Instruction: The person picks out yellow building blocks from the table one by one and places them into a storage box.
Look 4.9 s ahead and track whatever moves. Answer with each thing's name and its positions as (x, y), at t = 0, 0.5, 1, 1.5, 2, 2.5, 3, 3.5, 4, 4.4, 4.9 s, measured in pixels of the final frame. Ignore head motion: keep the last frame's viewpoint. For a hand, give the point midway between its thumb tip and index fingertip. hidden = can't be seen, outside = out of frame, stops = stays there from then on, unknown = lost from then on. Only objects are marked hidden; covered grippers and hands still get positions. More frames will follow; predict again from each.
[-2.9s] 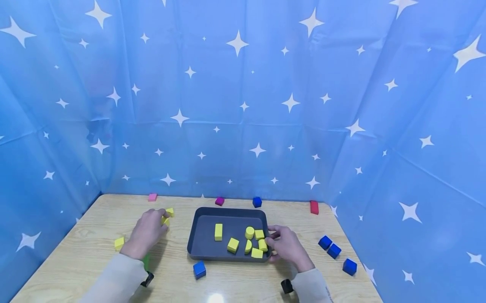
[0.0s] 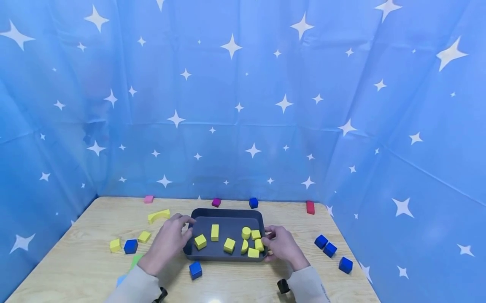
yellow arch block: (159, 215) (159, 215) (159, 215) (159, 215) (162, 215) (164, 215) (165, 215) (169, 213) (183, 207) (193, 211) (199, 215)
left hand: (198, 227) (182, 216) (164, 213) (160, 217) (158, 217) (161, 220) (162, 219) (169, 217) (183, 214) (193, 215) (200, 219)

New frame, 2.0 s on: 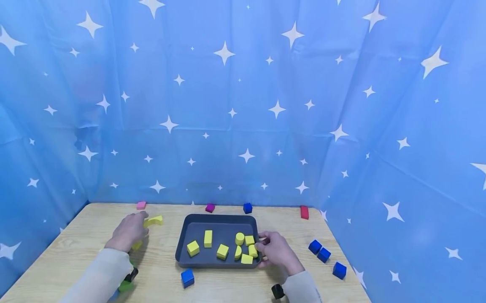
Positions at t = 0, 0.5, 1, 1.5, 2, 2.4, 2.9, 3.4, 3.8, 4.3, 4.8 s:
yellow arch block: (153, 221) (156, 220) (157, 221) (161, 219) (175, 213) (185, 216) (191, 220) (195, 222) (196, 223) (198, 225) (197, 229)
left hand: (150, 223) (153, 226) (155, 225) (162, 223) (175, 219) (185, 221) (192, 224) (195, 226) (197, 226) stops

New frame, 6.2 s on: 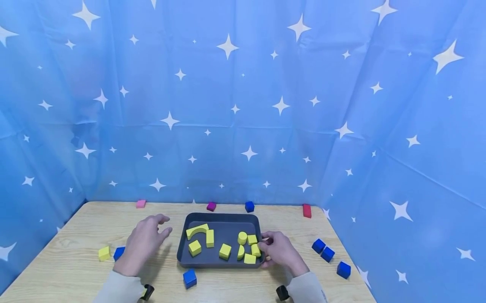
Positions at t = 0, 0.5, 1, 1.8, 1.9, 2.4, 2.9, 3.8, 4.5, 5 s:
flat yellow block: hidden hidden hidden (141, 240) (141, 240) (143, 237) (152, 233) (168, 231) (179, 232) (192, 236)
left hand: (175, 224) (159, 232) (147, 240) (145, 242) (145, 241) (149, 238) (160, 235) (178, 232) (189, 234) (201, 238)

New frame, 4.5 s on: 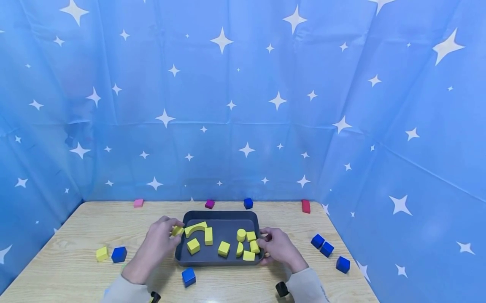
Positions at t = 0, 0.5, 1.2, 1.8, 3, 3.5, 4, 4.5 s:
flat yellow block: (177, 231) (190, 235) (205, 244) (209, 248) (209, 254) stops
left hand: (187, 233) (199, 237) (215, 247) (220, 250) (202, 238) (184, 234) (160, 234) (138, 237)

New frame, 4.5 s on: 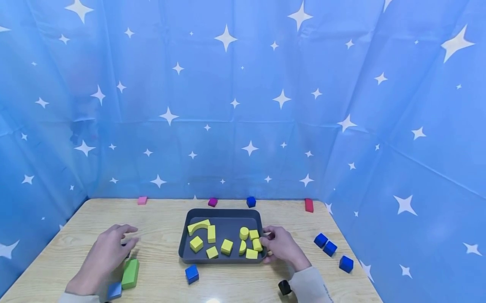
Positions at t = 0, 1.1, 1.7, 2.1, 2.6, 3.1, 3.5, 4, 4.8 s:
small yellow cube block: hidden (108, 248) (108, 248) (110, 243) (123, 236) (150, 232) (174, 230) (195, 229) (213, 229)
left hand: (142, 235) (114, 250) (118, 249) (119, 244) (133, 236) (162, 232) (184, 230) (205, 230) (222, 230)

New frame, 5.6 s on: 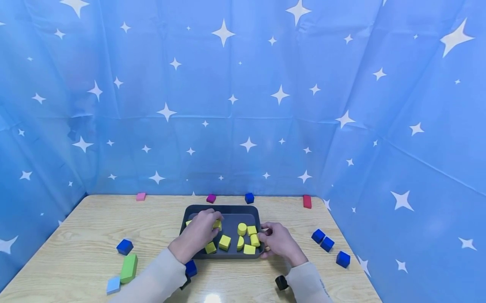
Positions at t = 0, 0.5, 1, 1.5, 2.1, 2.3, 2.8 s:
left hand: (227, 226) (227, 229) (227, 230) (226, 230) (214, 226) (207, 223) (190, 223)

